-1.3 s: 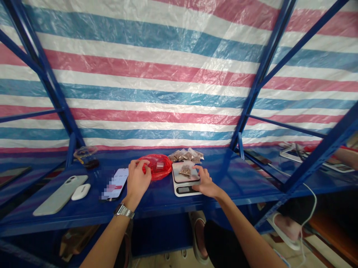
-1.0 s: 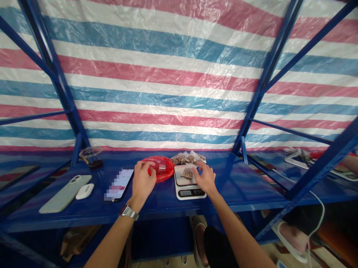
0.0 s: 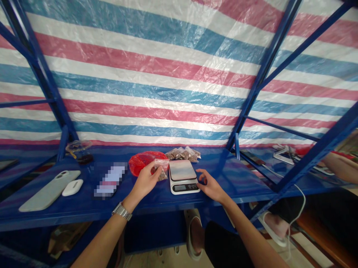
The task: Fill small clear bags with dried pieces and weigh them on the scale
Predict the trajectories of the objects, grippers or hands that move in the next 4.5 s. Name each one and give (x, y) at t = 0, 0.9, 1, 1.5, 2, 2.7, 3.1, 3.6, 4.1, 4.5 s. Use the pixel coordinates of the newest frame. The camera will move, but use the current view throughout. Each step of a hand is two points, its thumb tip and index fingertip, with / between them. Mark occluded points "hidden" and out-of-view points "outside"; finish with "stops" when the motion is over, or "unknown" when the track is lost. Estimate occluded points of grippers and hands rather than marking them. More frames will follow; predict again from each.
small clear zip bag for dried pieces: (162, 170) (166, 173) (166, 174) (164, 175) (166, 178) (169, 179) (169, 177) (170, 177) (169, 175) (181, 168)
left hand: (164, 167)/(165, 167) (169, 169)/(170, 168) (169, 169)/(170, 168) (166, 171)/(168, 170) (168, 173)/(170, 173) (172, 174)/(174, 174) (171, 174)/(173, 173) (171, 174)/(174, 173) (172, 172)/(173, 172) (172, 163)/(169, 159)
right hand: (199, 184)/(196, 172) (200, 185)/(197, 173) (200, 185)/(197, 172) (200, 186)/(197, 171) (202, 185)/(201, 169) (201, 185)/(197, 169) (202, 184)/(198, 168) (202, 184)/(196, 167) (196, 179)/(194, 168) (184, 165)/(183, 168)

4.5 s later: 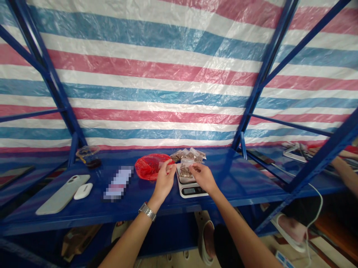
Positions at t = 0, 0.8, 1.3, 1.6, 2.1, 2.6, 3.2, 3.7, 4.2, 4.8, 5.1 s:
small clear zip bag for dried pieces: (186, 169) (190, 172) (189, 171) (188, 171) (175, 174) (175, 172) (162, 174) (149, 170) (150, 168) (170, 169) (169, 169)
small clear plastic measuring cup: (162, 165) (162, 165) (162, 165) (162, 165) hidden hidden hidden hidden (209, 168) (207, 172) (207, 172)
left hand: (177, 164)/(174, 160) (165, 167)/(167, 166) (178, 181)/(183, 181) (179, 182)/(184, 182) (170, 166)/(170, 163) (172, 170)/(173, 168) (157, 166)/(161, 165) (141, 166)/(144, 167) (144, 164)/(147, 164) (161, 167)/(162, 163) (154, 173)/(156, 178)
right hand: (189, 166)/(188, 169) (201, 162)/(198, 165) (198, 163)/(197, 164) (194, 167)/(196, 169) (180, 171)/(179, 174) (178, 168)/(180, 162) (170, 165)/(168, 163) (160, 167)/(158, 163) (210, 168)/(211, 165) (173, 162)/(173, 165) (174, 160)/(173, 165)

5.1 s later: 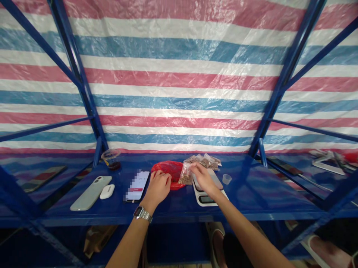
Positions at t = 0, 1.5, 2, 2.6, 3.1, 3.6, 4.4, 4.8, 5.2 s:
small clear zip bag for dried pieces: (186, 174) (178, 177) (181, 176) (177, 173) (176, 174) (175, 177) (176, 174) stops
red plastic bag of dried pieces: (169, 173) (172, 186) stops
left hand: (170, 177)/(173, 182) (180, 181)/(180, 171) (181, 181)/(181, 169) (181, 173)/(182, 172) (181, 172)/(180, 171) (166, 181)/(171, 168) (172, 181)/(173, 166) stops
right hand: (191, 165)/(190, 171) (183, 171)/(182, 175) (183, 172)/(183, 177) (191, 162)/(189, 169) (182, 173)/(179, 174) (183, 173)/(185, 164) (180, 173)/(178, 161) (182, 171)/(179, 160) (183, 172)/(181, 160)

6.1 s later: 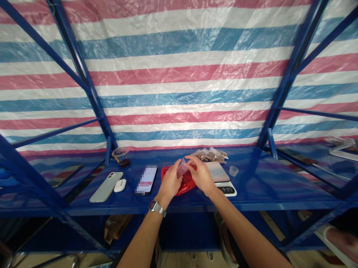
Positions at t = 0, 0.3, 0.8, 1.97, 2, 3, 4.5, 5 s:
small clear zip bag for dried pieces: (182, 167) (185, 168) (234, 151) hidden hidden (251, 170) stops
small clear zip bag for dried pieces: hidden hidden hidden (213, 148) (212, 147) (189, 169) (185, 167) (183, 165)
left hand: (180, 177)/(181, 160) (177, 176)/(183, 160) (182, 171)/(184, 155) (188, 173)/(195, 169) (188, 171)/(195, 168) (189, 165)/(191, 164) (186, 177)/(183, 159) (181, 175)/(182, 160)
right hand: (189, 166)/(184, 158) (190, 173)/(181, 160) (237, 155)/(238, 150) (214, 145)/(214, 148) (213, 143)/(213, 146) (188, 169)/(188, 171) (185, 164)/(185, 161) (189, 163)/(187, 157)

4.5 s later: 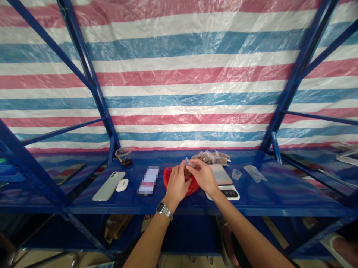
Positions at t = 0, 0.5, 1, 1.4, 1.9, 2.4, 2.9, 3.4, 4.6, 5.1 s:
small clear zip bag for dried pieces: (188, 168) (186, 166) (188, 167) (192, 167) (251, 168) (247, 169) stops
small clear zip bag for dried pieces: hidden hidden hidden hidden hidden hidden (216, 156) (200, 163) (186, 171) (182, 164)
left hand: (189, 178)/(186, 161) (183, 176)/(184, 161) (181, 176)/(186, 163) (184, 176)/(190, 163) (181, 170)/(181, 157) (180, 170)/(182, 158) (179, 171)/(184, 163) (195, 168)/(196, 168) (189, 168)/(189, 173) (180, 159)/(182, 166)
right hand: (187, 166)/(188, 162) (191, 164)/(190, 158) (192, 166)/(190, 159) (197, 168)/(194, 157) (258, 168)/(258, 162) (255, 172)/(254, 165) unknown

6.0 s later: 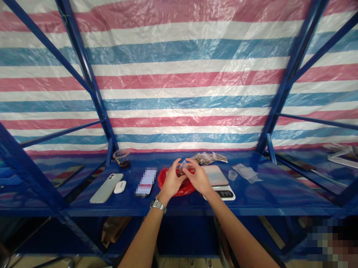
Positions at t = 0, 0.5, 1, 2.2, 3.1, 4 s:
small clear zip bag for dried pieces: (182, 168) (184, 169) (183, 167) (240, 169) hidden (230, 167)
left hand: (185, 176)/(182, 160) (185, 178)/(183, 162) (183, 174)/(182, 163) (176, 168)/(175, 157) (175, 168)/(178, 161) (180, 160)/(186, 165)
right hand: (184, 169)/(184, 160) (187, 169)/(186, 159) (188, 168)/(185, 169) (249, 173)/(248, 165) (225, 158)/(223, 157) (189, 174)/(185, 172)

